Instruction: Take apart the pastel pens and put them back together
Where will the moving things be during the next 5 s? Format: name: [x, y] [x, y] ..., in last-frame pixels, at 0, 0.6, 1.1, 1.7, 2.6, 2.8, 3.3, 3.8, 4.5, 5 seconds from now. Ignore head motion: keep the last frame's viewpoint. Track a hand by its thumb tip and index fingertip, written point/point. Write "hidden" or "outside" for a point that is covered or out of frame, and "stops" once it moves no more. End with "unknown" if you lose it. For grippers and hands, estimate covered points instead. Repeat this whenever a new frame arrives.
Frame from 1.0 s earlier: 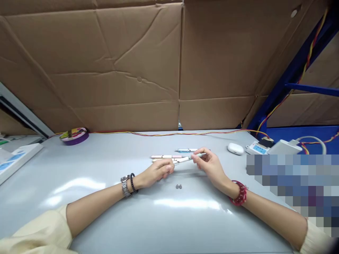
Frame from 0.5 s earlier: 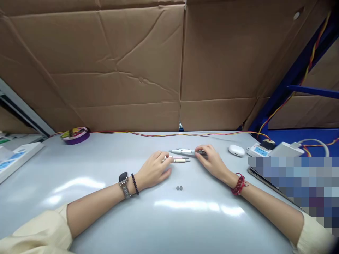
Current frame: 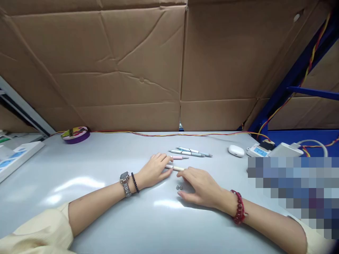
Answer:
pastel yellow pen: [172, 167] [169, 159] [172, 168] [173, 171] [174, 172] [175, 172] [181, 167] [180, 171] [186, 151] [182, 156]
pastel pink pen: [172, 158] [172, 158] [172, 158] [172, 158] [172, 158] [172, 158] [172, 158] [172, 158] [172, 158] [176, 166]
metal cone pen tip: [181, 188] [196, 159] [185, 167] [187, 171] hidden hidden hidden [197, 170] [204, 150] [199, 158]
left hand: [172, 169]/[173, 165] [169, 160]/[169, 163] [173, 169]/[168, 173] [175, 173]/[168, 176] [176, 174]/[168, 176] [176, 174]/[168, 177] [175, 184]/[178, 178] [174, 183]/[172, 184] [169, 167]/[175, 156] [170, 166]/[171, 165]
right hand: [181, 191]/[179, 180] [199, 160]/[198, 160] [187, 168]/[185, 168] [187, 169]/[187, 176] [187, 171]/[191, 178] [183, 177]/[192, 181] [194, 155]/[198, 176] [183, 175]/[194, 181] [196, 149]/[192, 151] [194, 157]/[190, 152]

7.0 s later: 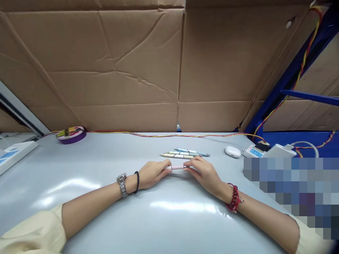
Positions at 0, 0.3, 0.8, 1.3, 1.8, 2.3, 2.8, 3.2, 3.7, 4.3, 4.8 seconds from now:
pastel green pen: [184, 154] [184, 154] [184, 154] [184, 154] [184, 154] [184, 154] [184, 154] [184, 154] [184, 154] [184, 154] [179, 160]
pastel yellow pen: [178, 156] [178, 156] [178, 156] [178, 156] [178, 156] [178, 156] [178, 156] [178, 156] [178, 156] [178, 156] [178, 163]
pastel pink pen: [171, 168] [171, 168] [171, 168] [171, 169] [172, 171] [172, 171] [173, 166] [173, 172] [177, 169] [176, 163] [177, 167]
pastel blue pen: [192, 152] [192, 152] [192, 152] [192, 152] [192, 152] [192, 152] [192, 152] [192, 152] [192, 152] [192, 152] [180, 157]
metal cone pen tip: [185, 167] [185, 167] [186, 168] [186, 169] hidden hidden hidden hidden hidden [191, 162] [192, 167]
left hand: [170, 169]/[168, 171] [171, 169]/[169, 171] [171, 168]/[169, 171] [171, 170]/[169, 172] [172, 171]/[169, 174] [172, 172]/[169, 175] [171, 169]/[175, 167] [169, 191]/[162, 194] [172, 189]/[171, 189] [165, 165]/[169, 154] [168, 166]/[171, 151]
right hand: [186, 168]/[183, 168] [186, 169]/[182, 169] [184, 169]/[183, 170] [184, 170]/[184, 171] [184, 171]/[186, 175] [183, 171]/[185, 176] [186, 162]/[191, 174] [185, 164]/[189, 178] [189, 156]/[191, 171] [190, 156]/[188, 148] [194, 154]/[188, 143]

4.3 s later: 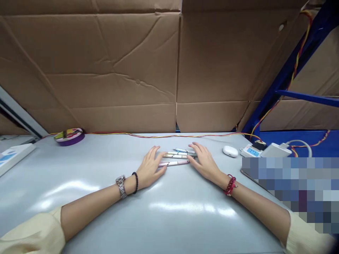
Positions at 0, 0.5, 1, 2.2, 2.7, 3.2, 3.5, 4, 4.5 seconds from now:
pastel green pen: [182, 154] [178, 160] [175, 159] [174, 163] [172, 159] [167, 160] stops
pastel yellow pen: [176, 157] [177, 163] [173, 167] [174, 166] [173, 162] stops
pastel pink pen: [174, 164] [175, 168] [174, 171] [174, 168] [174, 165] [174, 171] [176, 174] [174, 174] [172, 170]
pastel blue pen: [188, 151] [178, 157] [173, 151] [174, 161] [171, 157] [168, 157] stops
metal cone pen tip: [190, 162] [190, 167] [190, 170] hidden [190, 162] hidden hidden hidden hidden
left hand: [164, 166]/[167, 154] [167, 167]/[170, 152] [170, 173]/[173, 153] [169, 168]/[173, 160] [165, 168]/[173, 165] [169, 170]/[169, 172] [174, 182]/[173, 174] [172, 177]/[174, 174] [170, 172]/[172, 175]
right hand: [189, 157]/[187, 149] [193, 154]/[187, 144] [184, 156]/[179, 147] [185, 165]/[178, 153] [195, 163]/[187, 159] [186, 166]/[189, 171] [189, 163]/[186, 176] [191, 165]/[193, 179] [188, 172]/[185, 170]

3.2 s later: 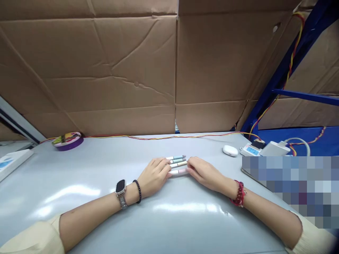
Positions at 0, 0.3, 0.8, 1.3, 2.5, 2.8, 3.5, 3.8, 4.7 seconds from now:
pastel pink pen: [175, 172] [177, 175] [176, 176] [173, 172] [171, 171] [171, 174] [165, 183] [163, 188] [161, 183]
metal cone pen tip: hidden hidden hidden hidden [185, 169] [190, 171] [179, 182] [178, 189] hidden
left hand: [170, 171]/[170, 174] [176, 183]/[175, 176] [174, 179]/[175, 176] [171, 173]/[173, 177] [170, 171]/[171, 177] [170, 173]/[175, 175] [176, 186]/[174, 187] [177, 189]/[164, 193] [169, 187]/[169, 185]
right hand: [187, 167]/[190, 172] [190, 164]/[187, 177] [192, 166]/[194, 180] [189, 173]/[186, 171] [189, 171]/[184, 170] [190, 169]/[198, 180] [179, 180]/[186, 192] [178, 189]/[184, 197] [182, 185]/[195, 187]

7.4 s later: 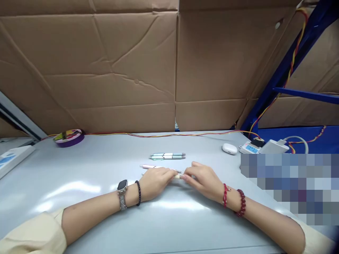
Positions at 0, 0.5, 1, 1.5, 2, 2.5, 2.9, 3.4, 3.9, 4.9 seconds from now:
pastel green pen: [167, 157] [167, 157] [167, 157] [167, 157] [167, 157] [167, 157] [170, 158] [169, 161] [168, 161] [166, 169]
pastel yellow pen: [166, 176] [164, 176] [164, 176] [158, 169] [160, 166] [159, 168] stops
metal cone pen tip: [181, 176] [179, 177] [178, 177] [173, 180] [173, 180] [173, 178] [182, 171] [191, 165] hidden hidden
metal cone pen tip: [184, 157] [184, 157] [184, 157] [184, 157] [184, 157] [184, 157] [183, 159] [184, 159] [184, 159] [178, 173]
left hand: [173, 176]/[175, 178] [176, 179]/[170, 183] [175, 179]/[167, 184] [169, 170]/[159, 178] [174, 171]/[169, 172] [174, 171]/[173, 166] [172, 169]/[171, 161] [170, 167]/[171, 160] [171, 167]/[170, 161] [170, 178]/[168, 177]
right hand: [182, 175]/[187, 182] [178, 180]/[185, 183] [180, 179]/[179, 178] [186, 167]/[194, 177] [185, 166]/[196, 171] [177, 183]/[175, 186] [178, 184]/[175, 186] [195, 164]/[190, 167] [186, 159]/[183, 159] [181, 177]/[180, 177]

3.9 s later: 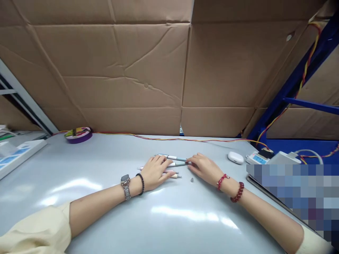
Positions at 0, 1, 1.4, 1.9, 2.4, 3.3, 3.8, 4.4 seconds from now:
pastel green pen: [173, 164] [170, 177] [171, 181] [171, 180] [168, 182] [173, 186] [168, 175] [169, 174]
metal cone pen tip: [188, 164] [182, 179] [182, 183] [182, 181] [183, 183] [187, 190] [200, 165] [197, 163]
left hand: [174, 171]/[174, 165] [173, 183]/[171, 181] [170, 181]/[170, 186] [168, 180]/[175, 178] [167, 183]/[180, 182] [167, 185]/[181, 190] [166, 176]/[178, 176] [164, 173]/[174, 173]
right hand: [190, 165]/[187, 164] [185, 183]/[183, 182] [182, 183]/[185, 183] [184, 179]/[188, 183] [184, 184]/[184, 183] [187, 193]/[186, 192] [202, 167]/[198, 169] [201, 164]/[196, 166]

